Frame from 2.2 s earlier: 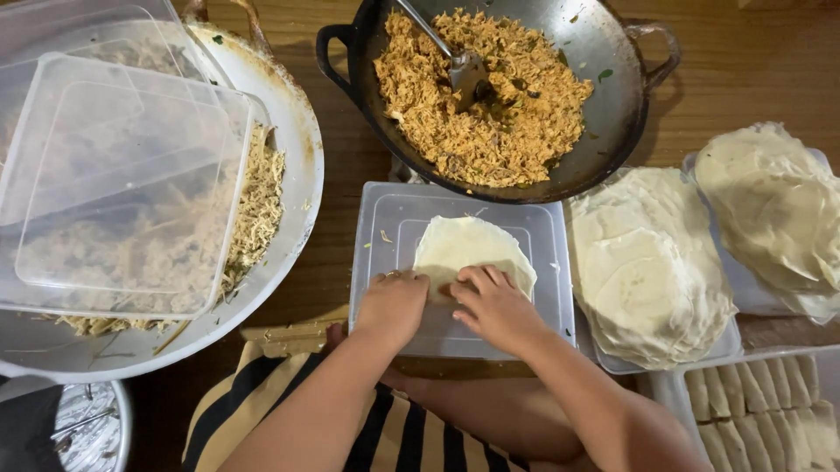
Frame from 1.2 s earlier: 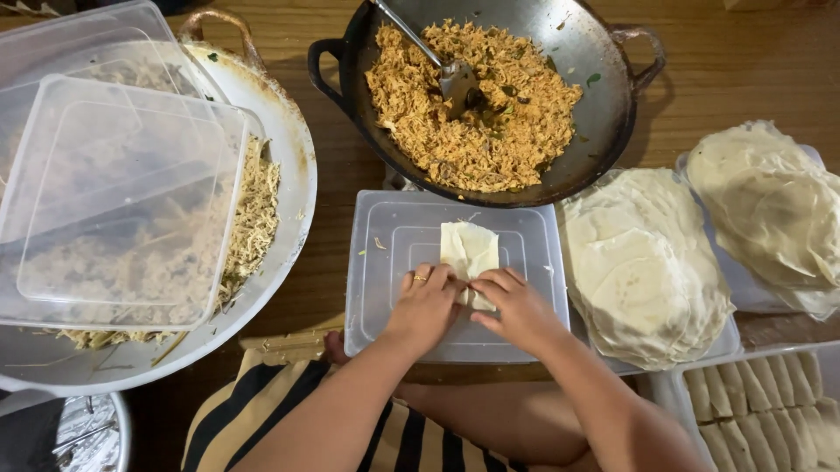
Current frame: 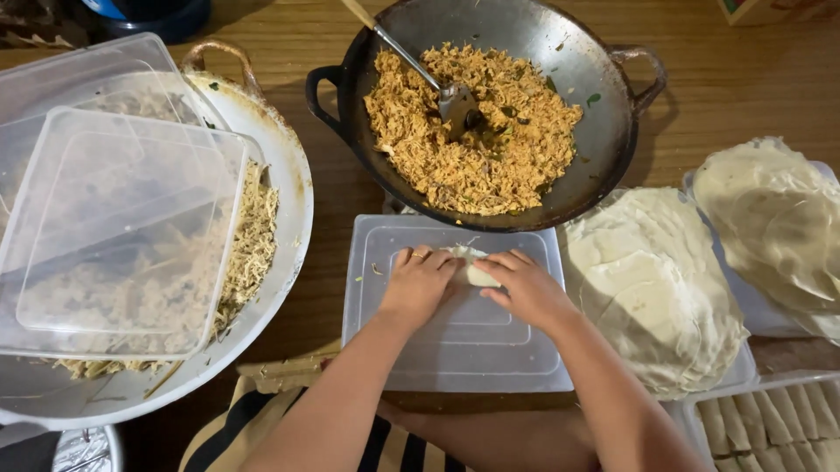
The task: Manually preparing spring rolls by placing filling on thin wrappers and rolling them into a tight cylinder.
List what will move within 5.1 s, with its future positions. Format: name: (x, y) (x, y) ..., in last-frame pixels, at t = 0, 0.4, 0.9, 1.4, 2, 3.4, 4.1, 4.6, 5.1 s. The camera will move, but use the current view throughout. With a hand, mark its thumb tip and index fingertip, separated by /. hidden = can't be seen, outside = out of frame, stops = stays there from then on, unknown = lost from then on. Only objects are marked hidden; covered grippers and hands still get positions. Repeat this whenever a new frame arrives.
thin pale spring roll wrapper: (470, 269) (477, 290) (480, 271) (482, 299) (600, 348) hidden hidden hidden hidden
thin pale spring roll wrapper: hidden hidden hidden hidden hidden (665, 337) (639, 327) (634, 324) (703, 352)
left hand: (454, 289)/(454, 268) (453, 307)/(456, 288) (463, 284)/(460, 263) (453, 260)/(501, 274) (496, 327)/(569, 380) (427, 311)/(439, 312) (429, 308)/(438, 299) stops
right hand: (486, 292)/(479, 270) (495, 317)/(489, 292) (493, 287)/(490, 264) (499, 286)/(494, 254) (608, 365)/(604, 336) (625, 332)/(624, 309) (603, 350)/(607, 339) (639, 331)/(639, 336) (775, 359)/(772, 369)

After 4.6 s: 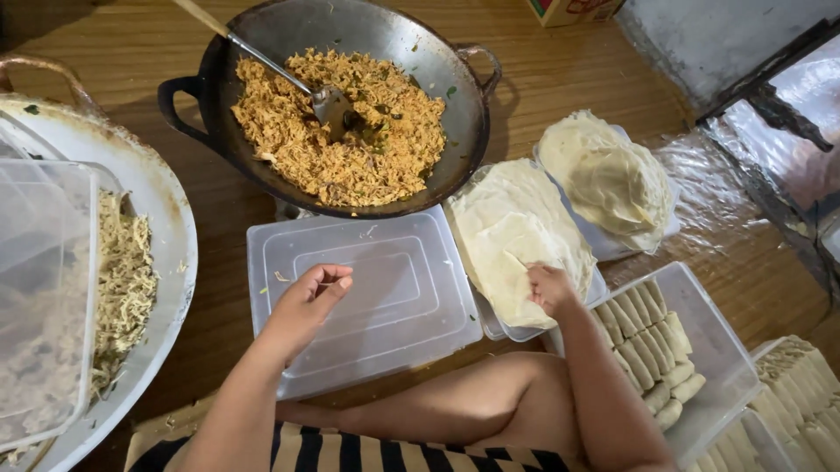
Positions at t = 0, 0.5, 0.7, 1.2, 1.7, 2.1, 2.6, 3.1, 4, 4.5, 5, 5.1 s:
thin pale spring roll wrapper: (520, 262) (572, 272) (620, 265) (360, 225) (368, 308) (381, 240) (370, 283) stops
pinch of orange shredded filling: hidden hidden hidden hidden hidden hidden hidden (290, 141) (383, 177) (375, 302) stops
left hand: (347, 281)/(350, 274) (341, 281)/(344, 276) (343, 282)/(345, 278) (397, 294)/(367, 244) (334, 282)/(338, 284) (337, 257)/(338, 250) (359, 325)/(358, 330) (371, 346)/(358, 327) (334, 317)/(322, 309) (362, 307)/(359, 282) (372, 302)/(367, 292) (368, 302)/(359, 295)
right hand: (525, 267)/(526, 271) (616, 261)/(617, 269) (666, 258)/(670, 262) (435, 229)/(419, 198) (410, 278)/(412, 281) (411, 234)/(400, 227) (425, 310)/(415, 310) (278, 146)/(273, 131) (376, 177)/(372, 168) (391, 295)/(381, 288) (386, 289)/(380, 279) (390, 271)/(385, 260)

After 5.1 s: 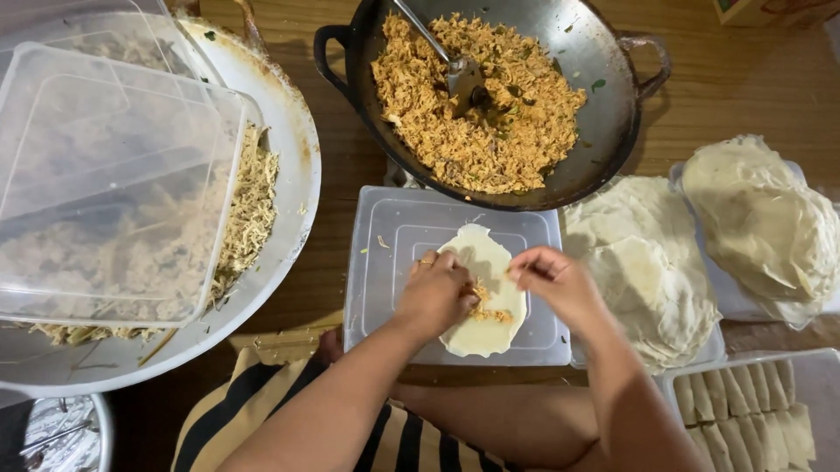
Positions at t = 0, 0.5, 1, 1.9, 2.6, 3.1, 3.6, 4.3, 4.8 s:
left hand: (474, 306)/(466, 295) (467, 308)/(463, 285) (464, 312)/(466, 303) (459, 342)/(449, 338) (448, 318)/(447, 309) (437, 305)/(433, 301) (447, 315)/(454, 309) (466, 337)/(471, 307) (460, 326)/(464, 308)
right hand: (511, 283)/(509, 270) (476, 328)/(481, 285) (505, 315)/(494, 313) (523, 329)/(519, 325) (509, 324)/(512, 321) (465, 325)/(460, 307) (526, 334)/(524, 310) (498, 324)/(498, 327) (485, 331)/(480, 304)

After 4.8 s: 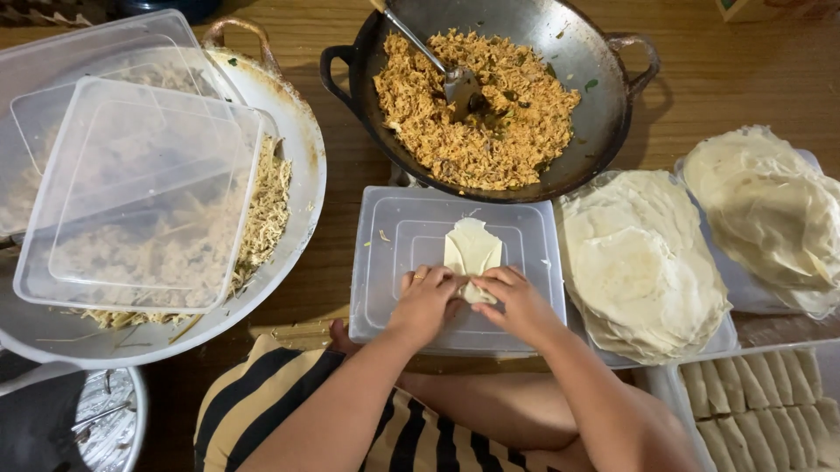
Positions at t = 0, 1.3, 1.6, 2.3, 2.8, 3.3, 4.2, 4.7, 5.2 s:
thin pale spring roll wrapper: (472, 262) (476, 260) (473, 259) (482, 241) (479, 235) (489, 220) (557, 255) (807, 463) outside
left hand: (456, 306)/(460, 289) (457, 304)/(461, 287) (459, 276)/(452, 265) (465, 237)/(466, 227) (456, 241)/(462, 226) (464, 233)/(467, 213) (509, 272)/(539, 257) unknown
right hand: (478, 309)/(473, 283) (483, 310)/(482, 285) (487, 279)/(484, 270) (494, 243)/(483, 243) (502, 249)/(498, 232) (500, 235)/(498, 212) (567, 287)/(579, 243) (779, 464)/(790, 463) outside

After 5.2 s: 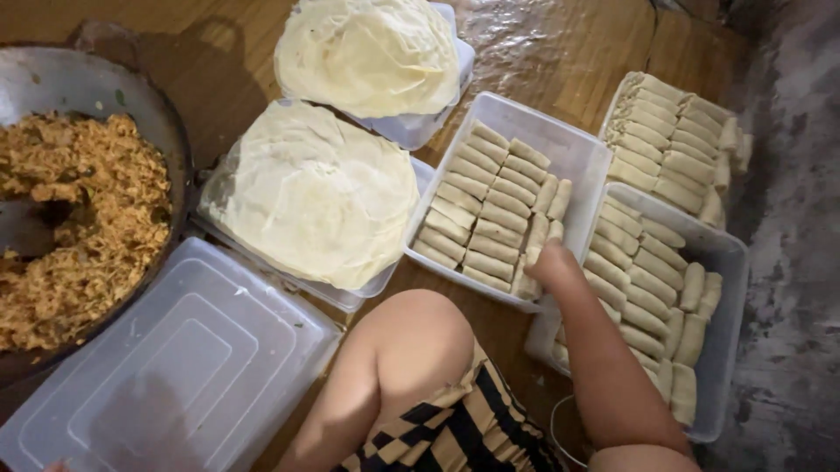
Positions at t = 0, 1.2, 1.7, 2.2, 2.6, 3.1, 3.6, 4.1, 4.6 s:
thin pale spring roll wrapper: hidden (267, 251) (284, 255) (282, 318) outside outside outside outside (102, 451)
right hand: (522, 271)/(551, 255) (266, 280)/(230, 265) (312, 240)/(300, 240) (238, 293)/(242, 279) outside outside (36, 424)/(38, 419) (162, 449)/(154, 453) outside

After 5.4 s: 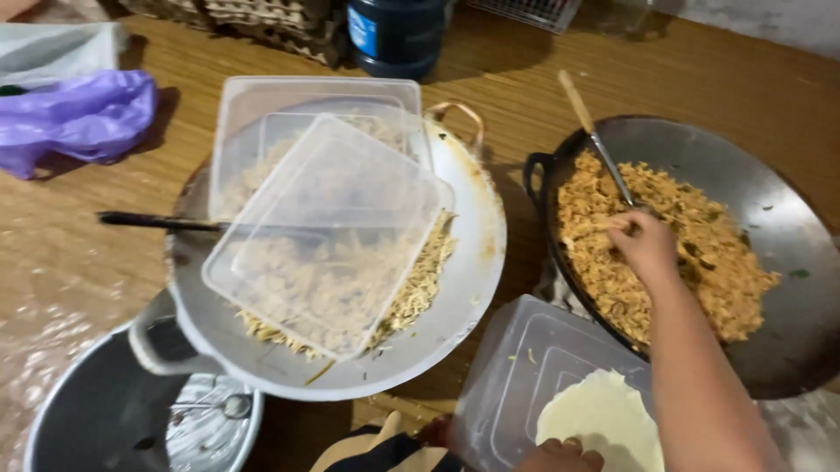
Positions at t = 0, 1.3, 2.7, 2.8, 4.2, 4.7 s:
thin pale spring roll wrapper: (600, 426) (624, 458) (624, 458) (624, 458) (619, 440) (624, 439)
pinch of orange shredded filling: (614, 231) (620, 462) outside outside (615, 469) hidden
left hand: outside/(587, 463) (593, 440)/(590, 424) outside/(591, 446) outside/(585, 446) (583, 468)/(570, 461) (562, 447)/(557, 437)
right hand: (603, 240)/(611, 228) outside/(629, 448) (663, 465)/(659, 445) outside/(618, 468) outside outside/(593, 456)

